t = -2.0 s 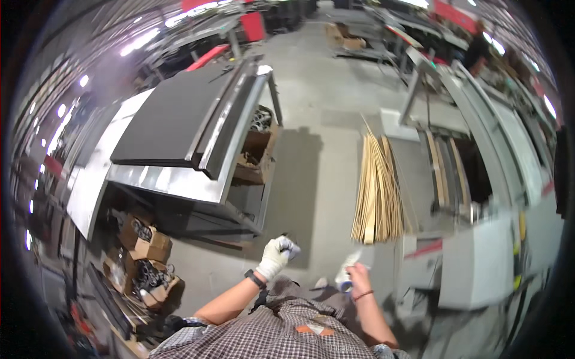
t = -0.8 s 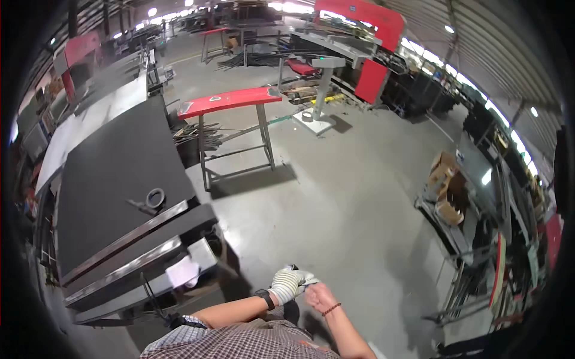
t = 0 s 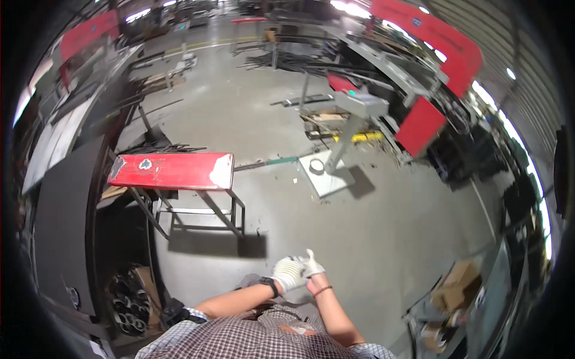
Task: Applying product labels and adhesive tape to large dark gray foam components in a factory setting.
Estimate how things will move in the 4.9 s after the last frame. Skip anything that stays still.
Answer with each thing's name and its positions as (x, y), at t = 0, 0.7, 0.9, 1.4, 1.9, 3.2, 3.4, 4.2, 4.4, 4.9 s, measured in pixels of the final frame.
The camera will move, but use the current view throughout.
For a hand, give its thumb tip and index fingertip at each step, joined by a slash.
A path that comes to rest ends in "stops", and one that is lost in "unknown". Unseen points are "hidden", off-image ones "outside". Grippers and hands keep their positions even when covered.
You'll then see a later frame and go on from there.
roll of black tape with blue core: hidden (282, 79) (260, 61) (221, 47) hidden (212, 15) (219, 16) (239, 13) (245, 14) (252, 21)
left hand: (306, 279)/(301, 273) (294, 81)/(293, 82) (270, 62)/(269, 63) (230, 45)/(229, 46) (216, 35)/(216, 37) (208, 15)/(211, 16) (216, 13)/(219, 14) (219, 26)/(218, 27) (225, 26)/(225, 27) (250, 22)/(250, 22)
right hand: (311, 252)/(301, 253) (295, 64)/(294, 61) (273, 49)/(268, 50) (226, 53)/(227, 54) (214, 46)/(214, 46) (213, 16)/(213, 15) (217, 16)/(219, 16) (238, 13)/(241, 13) (243, 14)/(244, 13) (253, 22)/(253, 22)

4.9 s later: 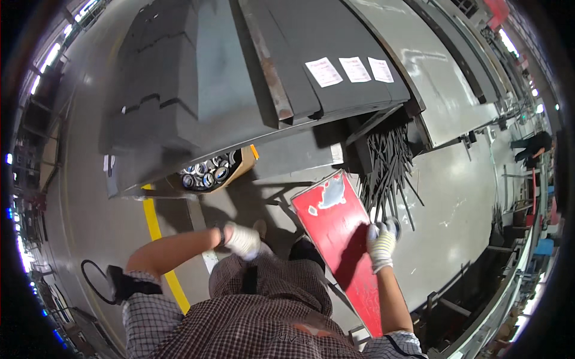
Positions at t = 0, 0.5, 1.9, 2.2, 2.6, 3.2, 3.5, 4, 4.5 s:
roll of black tape with blue core: (391, 229) hidden (345, 148) (373, 142) (366, 144) (337, 163) (338, 164) (339, 159) (344, 158)
red-topped metal bench: (348, 247) (351, 256) (358, 205) stops
long rusty metal bar: (259, 45) (259, 45) (259, 45) (259, 45) (259, 45) (265, 36) (255, 11) (247, 12) (247, 12)
white paper label with red print: (323, 72) (323, 72) (329, 90) (330, 100) (330, 104) (334, 110) (334, 110) (335, 105) (335, 98)
stack of dark gray foam strips: (305, 40) (305, 40) (322, 63) (324, 72) (321, 70) (315, 43) (311, 37) (307, 30) (303, 24)
left hand: (247, 254)/(248, 251) (293, 106)/(291, 117) (330, 119)/(334, 127) (328, 127)/(321, 131) (326, 137)/(316, 137) (274, 139)/(268, 142) (271, 109)/(263, 109) (299, 85)/(269, 69) (314, 118)/(279, 99)
right hand: (369, 227)/(374, 225) (385, 241)/(380, 245) (351, 123)/(345, 133) (378, 127)/(367, 135) (373, 126)/(359, 133) (356, 139)/(334, 151) (357, 139)/(339, 145) (353, 138)/(342, 141) (353, 137)/(344, 143)

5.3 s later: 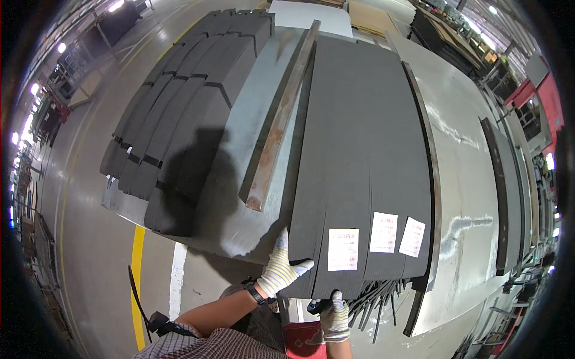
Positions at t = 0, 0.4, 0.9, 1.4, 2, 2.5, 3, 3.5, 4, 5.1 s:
roll of black tape with blue core: (317, 306) (318, 304) (326, 298) (311, 323) (213, 221) (239, 192) (170, 151) stops
long rusty metal bar: (286, 106) (286, 106) (286, 106) (288, 119) (293, 193) stops
red-handled knife: hidden hidden hidden hidden (113, 146) (120, 155) (130, 159) (210, 286) (346, 316) (356, 319)
white paper label with red print: (342, 250) (345, 234) stops
stack of dark gray foam strips: (348, 157) (349, 169) (345, 214) stops
stack of dark gray foam strips: (315, 164) (315, 165) (313, 212) stops
right hand: (336, 293)/(332, 287) (339, 289)/(330, 286) (349, 289)/(331, 285) (321, 321)/(312, 316) (177, 256)/(201, 208) (230, 202)/(232, 176) (173, 180)/(163, 148) (223, 321)/(245, 300) (328, 329)/(331, 325) (335, 328)/(333, 330)

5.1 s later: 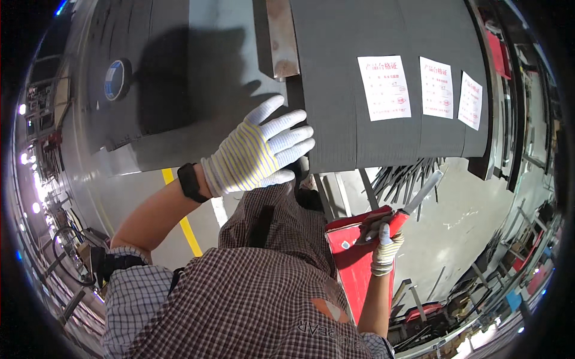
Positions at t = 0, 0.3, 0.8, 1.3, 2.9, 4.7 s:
red-handled knife: (407, 208) (408, 208) (409, 209) (408, 209) (406, 213) (390, 211)
left hand: (285, 178)/(308, 146) (289, 176)/(312, 144) (297, 175)/(321, 145) (302, 176)/(330, 147) (327, 174)/(352, 149) (363, 158)/(378, 131)
right hand: (385, 222)/(382, 224) (385, 222)/(384, 223) (386, 222)/(385, 222) (385, 223)/(384, 221) (381, 226)/(379, 226) (387, 247)/(400, 222)

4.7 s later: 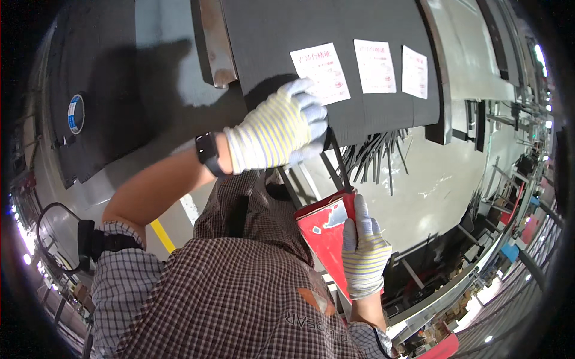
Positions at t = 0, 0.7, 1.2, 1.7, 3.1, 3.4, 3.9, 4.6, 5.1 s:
red-topped metal bench: (334, 244) (334, 244) (334, 244) (334, 244) (334, 244) (334, 244) (334, 244) (347, 256) (341, 265)
red-handled knife: (349, 188) (327, 139) (324, 170) (308, 145) hidden hidden (367, 44) (355, 51) (355, 51)
white paper label with red print: (321, 74) (321, 74) (321, 74) (321, 74) (321, 74) (321, 74) (318, 77) (274, 75) (274, 75)
left hand: (313, 144)/(323, 117) (349, 70)/(351, 31) (342, 69)/(349, 27) (337, 67)/(347, 25) (330, 56)/(340, 20) (332, 60)/(343, 22) (305, 74)/(295, 55) (311, 224)/(305, 199) (278, 209)/(271, 185)
right hand: (353, 222)/(360, 197) (333, 156)/(342, 134) (327, 184)/(334, 181) (322, 168)/(320, 167) (304, 168)/(304, 160) (294, 193)/(291, 184) (391, 97)/(413, 84) (358, 228)/(356, 235) (342, 230)/(347, 224)

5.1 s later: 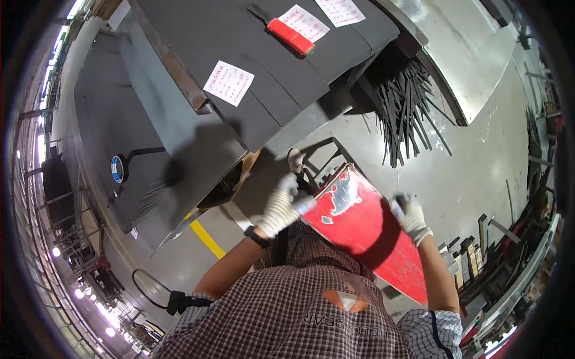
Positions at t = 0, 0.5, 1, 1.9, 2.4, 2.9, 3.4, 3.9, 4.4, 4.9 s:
red-topped metal bench: (373, 229) (367, 214) (367, 214) (367, 214) (367, 214) (367, 214) (367, 214) (367, 214) hidden hidden
white paper label with red print: (228, 83) (228, 83) (228, 83) (228, 83) (228, 83) (245, 95) (283, 112) (316, 157) (349, 191) hidden
stack of dark gray foam strips: (205, 63) (211, 70) (212, 69) (211, 70) (210, 70) (222, 66) (254, 71) (284, 102) (276, 93) (276, 93)
left hand: (303, 197)/(293, 179) (241, 131)/(264, 135) (253, 138)/(284, 149) (274, 104)/(295, 111) (256, 140)/(276, 144) (266, 151)/(273, 145) (288, 156)/(288, 153) (294, 212)/(291, 203) (173, 17)/(164, 12) (168, 2)/outside
right hand: (387, 200)/(394, 192) (278, 105)/(282, 116) (286, 102)/(296, 110) (297, 86)/(307, 98) (302, 102)/(307, 114) (305, 119)/(304, 126) (327, 135)/(330, 130) (373, 165)/(370, 153) (385, 210)/(387, 208) (398, 223)/(388, 224)

